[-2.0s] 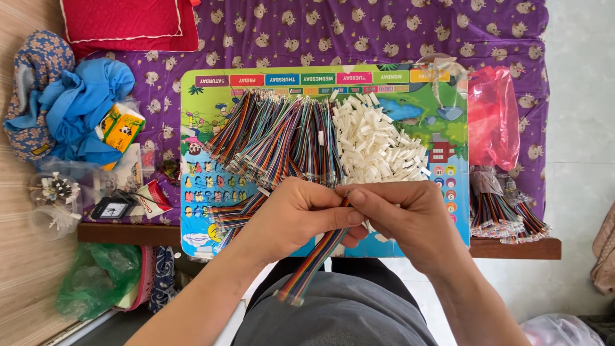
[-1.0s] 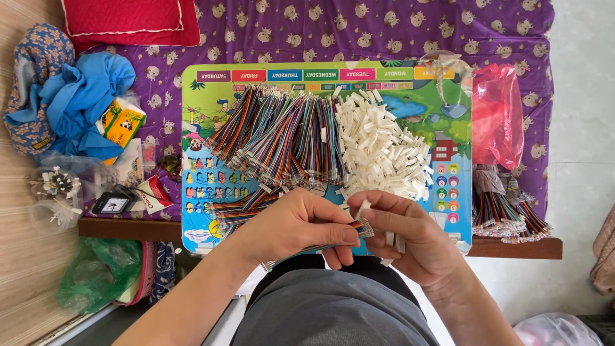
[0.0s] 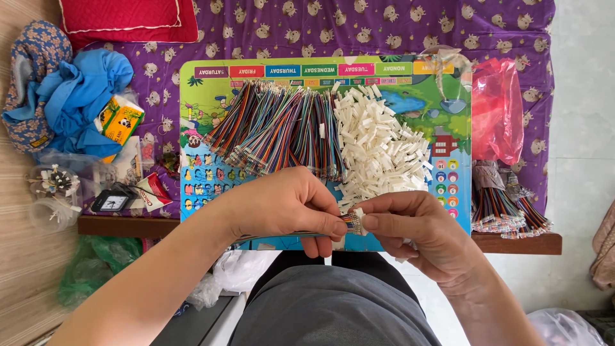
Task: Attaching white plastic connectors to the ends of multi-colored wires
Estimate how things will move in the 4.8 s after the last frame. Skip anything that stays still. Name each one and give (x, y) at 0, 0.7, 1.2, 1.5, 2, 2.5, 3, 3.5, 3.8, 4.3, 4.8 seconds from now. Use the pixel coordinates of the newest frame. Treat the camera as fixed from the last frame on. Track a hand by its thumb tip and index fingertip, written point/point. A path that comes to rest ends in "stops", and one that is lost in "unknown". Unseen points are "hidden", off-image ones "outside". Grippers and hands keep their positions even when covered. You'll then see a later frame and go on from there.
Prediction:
multi-colored wire ribbon: (296, 235) (293, 230) (292, 227) (292, 221) (296, 217) (295, 214) (287, 215) (245, 206) hidden hidden hidden
multi-colored wire ribbon: hidden hidden hidden hidden hidden hidden hidden hidden hidden (322, 161) (334, 145)
white plastic connector: (359, 217) (355, 219) (352, 218) (349, 213) (351, 215) (348, 207) (339, 210) (281, 200) hidden hidden hidden
handful of white plastic connectors: (406, 245) (396, 248) (390, 220) (386, 219) (387, 222) (382, 219) (374, 218) hidden hidden hidden (384, 225)
left hand: (344, 234)/(345, 242) (343, 233)/(328, 243) (340, 225)/(329, 237) (341, 227)/(325, 238) (338, 225)/(326, 244) (337, 216)/(320, 230) (331, 213)/(325, 232) (277, 205)/(274, 201) (295, 168)/(290, 172) (288, 158)/(289, 144) (349, 175)/(344, 185)
right hand: (369, 227)/(356, 213) (362, 221)/(354, 214) (352, 221)/(353, 217) (351, 217)/(351, 214) (354, 218)/(351, 211) (349, 210)/(350, 207) (342, 214)/(339, 210) (350, 201)/(347, 209) (333, 194)/(326, 204) (343, 170)/(343, 184) (364, 189)/(370, 231)

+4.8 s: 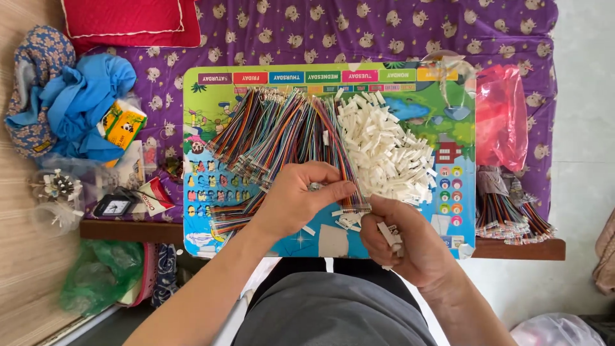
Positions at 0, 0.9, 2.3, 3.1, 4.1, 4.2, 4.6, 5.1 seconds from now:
multi-colored wire ribbon: (339, 157) (332, 165) (352, 243) (350, 250) (327, 257) (333, 249) (319, 238) (308, 252)
handful of white plastic connectors: (390, 237) hidden (391, 216) hidden hidden hidden (382, 220) (378, 231)
left hand: (355, 187)/(350, 197) (359, 202)/(368, 196) (379, 216)/(384, 221) (377, 226)/(384, 233) (373, 223)/(376, 235) (373, 217)/(377, 226) (356, 216)/(358, 227) (345, 242)/(346, 248)
right hand: (370, 200)/(375, 243) (354, 212)/(380, 250) (396, 202)/(378, 207) (395, 201)/(374, 215) (377, 198)/(362, 203) (381, 193)/(368, 208) (387, 210)/(361, 190) (368, 210)/(352, 200)

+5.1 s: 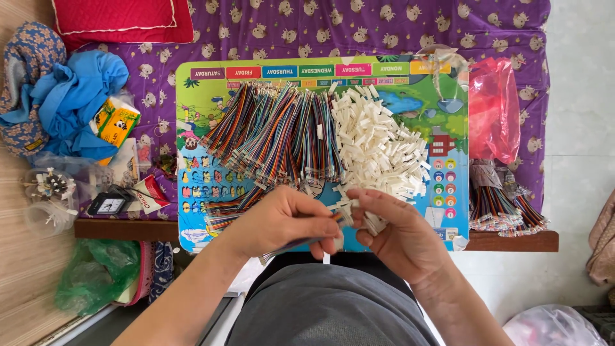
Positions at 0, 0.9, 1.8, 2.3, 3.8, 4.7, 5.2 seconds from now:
multi-colored wire ribbon: (303, 242) (295, 241) (294, 236) (294, 235) (294, 235) (293, 240) (298, 226)
white plastic connector: (352, 204) (358, 230) (362, 226) (361, 230) (356, 227) stops
handful of white plastic connectors: (373, 222) hidden hidden hidden (384, 229) stops
left hand: (339, 232)/(340, 238) (344, 244)/(335, 258) (344, 239)/(337, 253) (344, 241)/(333, 252) (344, 242)/(332, 249) (345, 242)/(332, 252) (340, 233)/(329, 250)
right hand: (363, 201)/(347, 192) (366, 237)/(354, 227) (370, 233)/(356, 221) (367, 235)/(356, 225) (363, 231)/(356, 225) (355, 233)/(353, 226) (353, 230)/(350, 225)

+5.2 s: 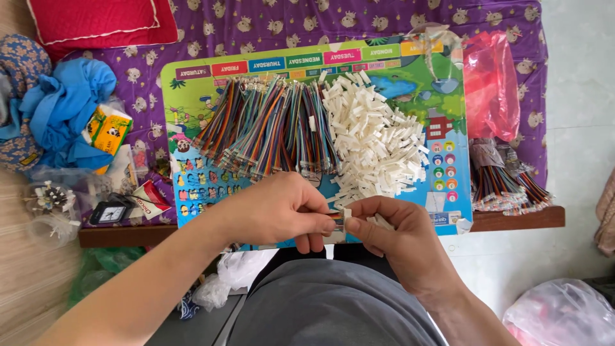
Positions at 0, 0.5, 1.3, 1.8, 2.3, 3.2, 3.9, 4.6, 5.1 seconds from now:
multi-colored wire ribbon: hidden hidden hidden hidden hidden hidden (341, 153) (340, 175) (326, 195)
white plastic connector: (347, 217) (351, 207) (344, 211) (337, 223) (333, 222) hidden hidden hidden hidden
handful of white plastic connectors: (380, 223) (382, 215) (375, 220) (371, 227) (368, 219) (337, 213) (353, 220) (371, 228) (366, 245)
left hand: (334, 226)/(324, 245) (338, 219)/(327, 234) (332, 223)/(318, 242) (330, 230)/(322, 253) (315, 211)/(314, 226) (290, 179)/(284, 186) (319, 202)/(334, 191) (346, 218)/(354, 213) (340, 186)/(346, 191)
right hand: (349, 222)/(345, 217) (356, 211)/(354, 204) (346, 215)/(345, 212) (337, 228)/(338, 227) (333, 225)/(331, 220) (317, 186)/(312, 202) (319, 210)/(335, 235) (339, 235)/(355, 250) (334, 257)/(350, 269)

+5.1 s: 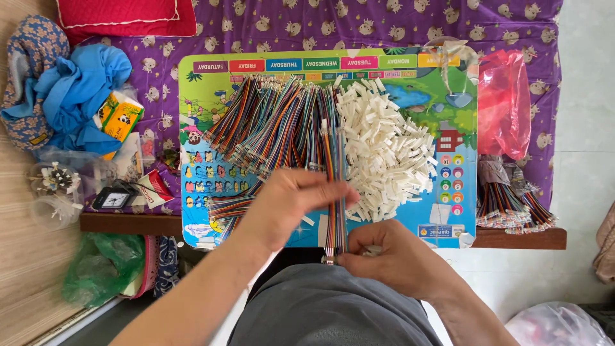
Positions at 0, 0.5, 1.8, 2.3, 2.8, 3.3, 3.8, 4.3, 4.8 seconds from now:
multi-colored wire ribbon: (335, 197) (337, 243) (332, 242) (316, 234) (314, 254) (316, 257) (300, 253) (298, 246) (296, 242)
handful of white plastic connectors: (371, 251) hidden hidden (379, 213) (388, 225) (379, 221) (383, 232) (390, 230) (389, 227)
left hand: (352, 189)/(357, 195) (383, 205)/(376, 228) (377, 209)/(376, 227) (358, 205)/(360, 218) (360, 245)/(360, 255) (361, 255)/(360, 262) (352, 247)/(352, 256) (351, 246)/(345, 254) (351, 243)/(342, 256)
right hand: (338, 259)/(353, 273) (376, 191)/(362, 185) (378, 198)/(361, 189) (400, 193)/(360, 179) (375, 213)/(365, 212) (362, 234)/(351, 193) (366, 240)/(363, 229) (369, 239)/(359, 223) (368, 235)/(358, 222)

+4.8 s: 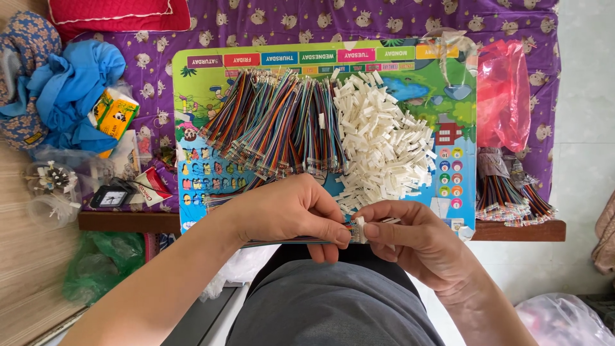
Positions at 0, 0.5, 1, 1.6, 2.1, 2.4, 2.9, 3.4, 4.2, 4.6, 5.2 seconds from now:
multi-colored wire ribbon: (296, 240) (297, 244) (296, 245) (293, 238) (292, 230) (299, 221) (293, 219) (246, 201) hidden hidden hidden
multi-colored wire ribbon: hidden hidden hidden hidden hidden hidden hidden hidden (322, 162) (321, 192) (321, 243)
white plastic connector: (360, 225) (359, 233) (357, 232) (349, 230) (348, 230) (353, 215) (339, 212) hidden hidden hidden hidden
handful of white plastic connectors: (389, 223) (389, 228) (390, 232) (386, 235) (384, 236) (385, 226) (369, 224) (372, 223) (354, 222) (381, 245) (392, 208)
left hand: (351, 241)/(342, 253) (350, 245)/(340, 259) (349, 249)/(335, 260) (346, 242)/(338, 255) (337, 238)/(318, 256) (339, 227)/(318, 240) (330, 226)/(306, 234) (274, 188)/(266, 181) (327, 216)/(336, 207) (326, 156)/(339, 162) (367, 210)/(361, 230)
right hand: (368, 232)/(358, 218) (367, 240)/(356, 227) (364, 237)/(357, 226) (349, 235)/(352, 240) (347, 236)/(349, 239) (356, 221)/(354, 217) (343, 218)/(339, 216) (358, 192)/(348, 199) (327, 224)/(346, 244) (340, 247)/(360, 269) (365, 192)/(364, 191)

